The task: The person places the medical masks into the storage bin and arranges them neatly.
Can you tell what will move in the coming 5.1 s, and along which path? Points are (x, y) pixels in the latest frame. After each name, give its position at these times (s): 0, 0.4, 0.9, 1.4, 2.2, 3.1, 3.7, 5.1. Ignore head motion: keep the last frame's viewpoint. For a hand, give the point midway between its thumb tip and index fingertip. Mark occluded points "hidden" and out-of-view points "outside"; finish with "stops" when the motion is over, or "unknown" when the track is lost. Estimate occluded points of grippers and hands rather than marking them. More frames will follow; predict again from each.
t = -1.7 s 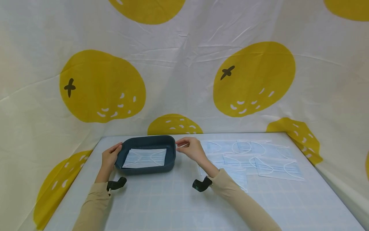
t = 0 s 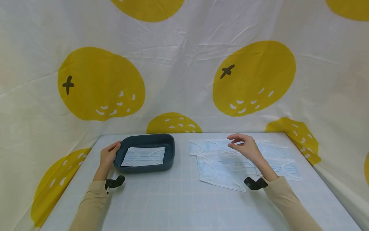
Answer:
right hand: (229, 142) (240, 149) (255, 150) (264, 154) (280, 155) (296, 158) (296, 161) (296, 164)

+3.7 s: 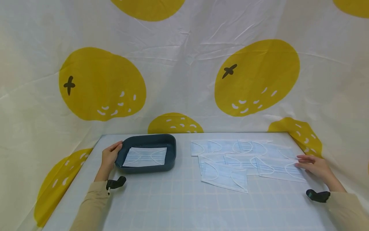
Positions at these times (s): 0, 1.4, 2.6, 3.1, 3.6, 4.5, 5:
light blue medical mask: (280, 169) (280, 170) hidden (280, 164) (267, 161) (246, 164) (233, 162)

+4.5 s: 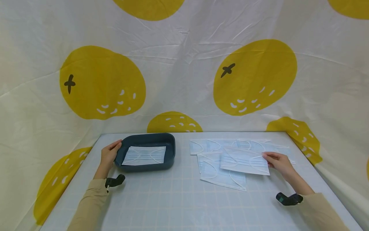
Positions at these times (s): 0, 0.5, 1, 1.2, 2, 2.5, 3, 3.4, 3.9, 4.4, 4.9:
light blue medical mask: (244, 161) (231, 160) (221, 160) (218, 160) (204, 153) (194, 150) (184, 150) (178, 149) (166, 149) (156, 147) (150, 149)
right hand: (264, 156) (251, 155) (240, 154) (236, 154) (221, 147) (212, 143) (203, 142) (195, 142) (184, 141) (174, 139) (167, 140)

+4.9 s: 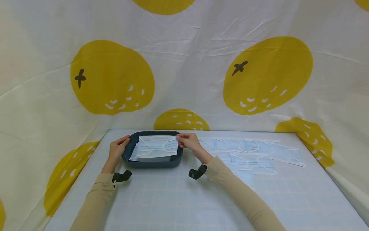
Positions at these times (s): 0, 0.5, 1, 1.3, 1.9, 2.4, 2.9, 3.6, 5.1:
light blue medical mask: (157, 146) (153, 148) (150, 149) (149, 149) (149, 151) (150, 151) stops
right hand: (175, 138) (169, 138) (166, 139) (165, 140) (164, 141) (165, 142) (166, 142) (169, 143) (205, 144)

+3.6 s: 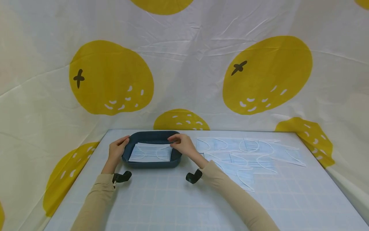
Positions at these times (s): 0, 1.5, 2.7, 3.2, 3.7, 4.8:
right hand: (168, 143) (204, 144) (240, 152) (247, 160) (251, 167) (250, 172)

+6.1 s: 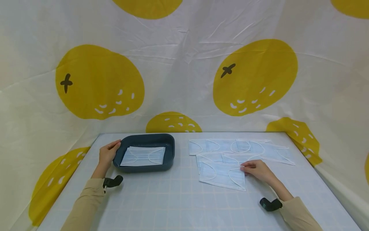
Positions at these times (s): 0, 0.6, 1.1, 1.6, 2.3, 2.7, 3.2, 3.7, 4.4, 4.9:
light blue medical mask: (222, 176) (221, 175) (215, 170) (211, 162) (204, 156) (198, 154) (186, 151) (172, 151) (157, 152) (148, 153)
right hand: (242, 170) (240, 168) (233, 163) (230, 157) (224, 151) (218, 148) (206, 145) (192, 144) (175, 143) (166, 144)

